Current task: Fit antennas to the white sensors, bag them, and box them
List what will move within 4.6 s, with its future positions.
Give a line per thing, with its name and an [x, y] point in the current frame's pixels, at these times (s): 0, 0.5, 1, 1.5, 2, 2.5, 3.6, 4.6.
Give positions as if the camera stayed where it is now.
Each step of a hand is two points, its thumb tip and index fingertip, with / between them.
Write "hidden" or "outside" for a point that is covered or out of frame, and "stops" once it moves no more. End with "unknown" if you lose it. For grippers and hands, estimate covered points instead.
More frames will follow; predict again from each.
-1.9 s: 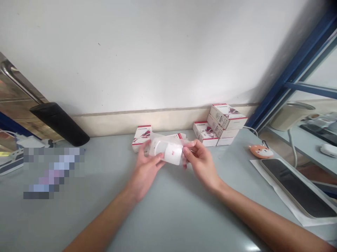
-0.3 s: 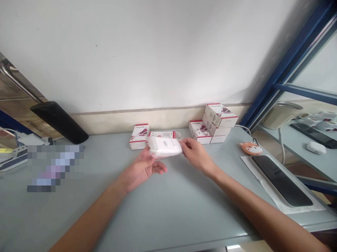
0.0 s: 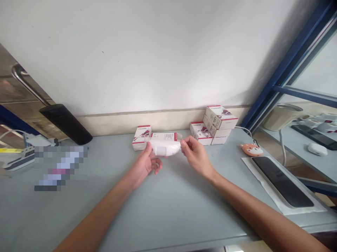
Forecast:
white sensor in clear bag: [165, 148] [159, 163] [186, 133] [184, 132] [176, 139] [173, 138] [169, 151] hidden
red and white sensor box: [164, 137] [164, 137] [172, 139] [170, 152] [162, 159] [163, 158] [165, 157] [160, 170]
left hand: [150, 142]/[163, 149] [155, 146]/[157, 167] [172, 146]/[170, 135] [171, 159]/[168, 137] [174, 165]/[167, 142] [172, 163]/[164, 142] [170, 164]/[165, 150] [159, 159]/[159, 159]
right hand: [181, 141]/[183, 149] [164, 175]/[166, 150] [178, 145]/[180, 127] [177, 148]/[178, 127] [175, 159]/[168, 139] [178, 149]/[189, 116] [177, 155]/[171, 160] [181, 163]/[172, 164]

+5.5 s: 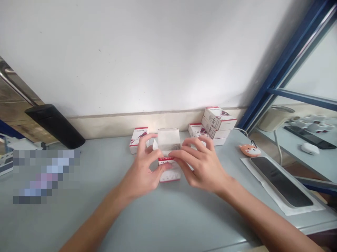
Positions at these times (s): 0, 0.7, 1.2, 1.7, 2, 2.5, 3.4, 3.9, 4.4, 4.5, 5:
red and white sensor box: [169, 165] [169, 157] [171, 158] [170, 159] [170, 158] [171, 157] [171, 156] [168, 157] stops
left hand: [167, 161]/[164, 164] [164, 157]/[166, 157] [167, 161]/[168, 164] [167, 163]/[173, 159] [164, 161]/[170, 155] [165, 162]/[170, 157] [165, 166]/[175, 155] [164, 164]/[174, 154] [163, 163]/[172, 152] [164, 163]/[173, 152] [167, 160]/[159, 143]
right hand: [181, 158]/[172, 156] [198, 137]/[196, 133] [183, 155]/[172, 150] [177, 158]/[170, 152] [185, 148]/[177, 140] [206, 139]/[200, 135] [181, 153]/[181, 150] [179, 158]/[175, 144] stops

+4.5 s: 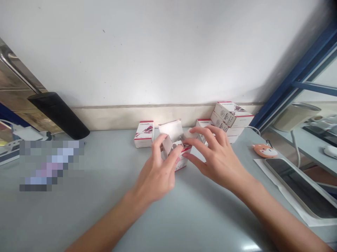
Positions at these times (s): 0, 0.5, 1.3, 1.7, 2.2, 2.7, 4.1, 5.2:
red and white sensor box: [175, 155] [177, 155] [178, 158] [178, 159] [180, 159] [181, 157] [179, 155] [153, 134]
left hand: [171, 159]/[181, 148] [175, 156]/[167, 138] [171, 156]/[175, 145] [172, 155]/[180, 147] [171, 156]/[180, 146] [173, 158]/[178, 149] [169, 150]/[174, 144] [138, 145]/[146, 131]
right hand: [188, 152]/[185, 142] [186, 152]/[184, 141] [187, 151]/[183, 147] [187, 151]/[177, 146] [187, 151]/[182, 138] [192, 144]/[188, 140] [187, 154]/[178, 141] [150, 146]/[146, 135]

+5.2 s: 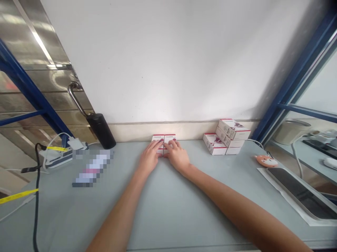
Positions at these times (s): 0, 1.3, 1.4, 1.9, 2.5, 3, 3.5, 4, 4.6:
red and white sensor box: [214, 143] [201, 154] [201, 154] [203, 161] [207, 162] [206, 167] [196, 159] [194, 155] [194, 156]
white mounting bracket: hidden hidden hidden hidden hidden hidden [200, 159] [214, 141] hidden
left hand: [157, 152]/[164, 141] [182, 161]/[184, 151] [184, 162]/[186, 152] [200, 174]/[191, 149] [189, 168]/[202, 160] [199, 173]/[211, 174] [195, 165]/[195, 166] [190, 163]/[193, 160] [184, 162]/[196, 160]
right hand: [166, 153]/[163, 144] [197, 175]/[196, 160] [197, 173]/[194, 159] [213, 157]/[201, 152] [221, 150]/[211, 162] [213, 147]/[209, 147] [211, 155]/[206, 152] [216, 144]/[217, 144] [210, 158]/[203, 155]

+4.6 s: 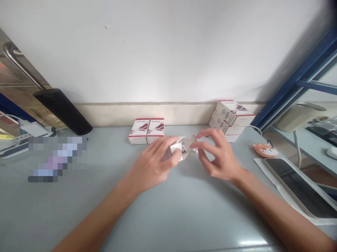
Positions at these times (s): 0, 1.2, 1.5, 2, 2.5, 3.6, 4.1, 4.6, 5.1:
red and white sensor box: [179, 149] [177, 151] [179, 154] [175, 152] [166, 147] [184, 130] stops
white sensor with telescopic antenna: hidden hidden hidden hidden [200, 135] [193, 152] [186, 157] [179, 158] [180, 158]
clear plastic bag: hidden hidden hidden hidden [204, 130] [193, 146] [193, 148] [194, 115] [177, 119]
left hand: [167, 156]/[180, 155] [166, 157]/[183, 158] [171, 160]/[187, 158] [170, 157]/[182, 145] [166, 150]/[171, 129] [183, 151]/[189, 149] [180, 148]/[186, 152] [177, 152]/[185, 148] [175, 151]/[185, 143]
right hand: [200, 150]/[191, 147] [193, 147]/[190, 143] [189, 148]/[190, 147] [187, 149]/[186, 148] [224, 122]/[223, 126] [212, 130]/[210, 133] [214, 137]/[214, 139] [205, 97]/[206, 101] [194, 134]/[196, 152]

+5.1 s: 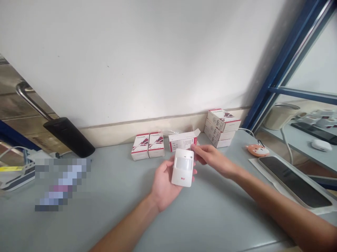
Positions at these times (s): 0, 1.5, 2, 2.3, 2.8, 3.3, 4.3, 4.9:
white sensor with telescopic antenna: [183, 168] [174, 180] [177, 182] [177, 182] [173, 179] [177, 180] [150, 152] [165, 166]
clear plastic bag: [174, 132] [174, 132] [174, 132] [174, 132] [174, 132] [174, 132] [173, 131] [182, 139]
left hand: [177, 162]/[185, 153] [172, 165]/[184, 179] [170, 172]/[185, 173] [169, 175]/[184, 171] [167, 173]/[178, 168] [169, 172]/[179, 165] [143, 151]/[151, 142] [161, 157]/[172, 156]
right hand: [191, 144]/[196, 160] [245, 110]/[239, 115] [245, 110]/[245, 120] [244, 112]/[248, 123] [205, 141]/[212, 149] [193, 159]/[194, 165] [176, 128]/[175, 131] [193, 145]/[189, 145]

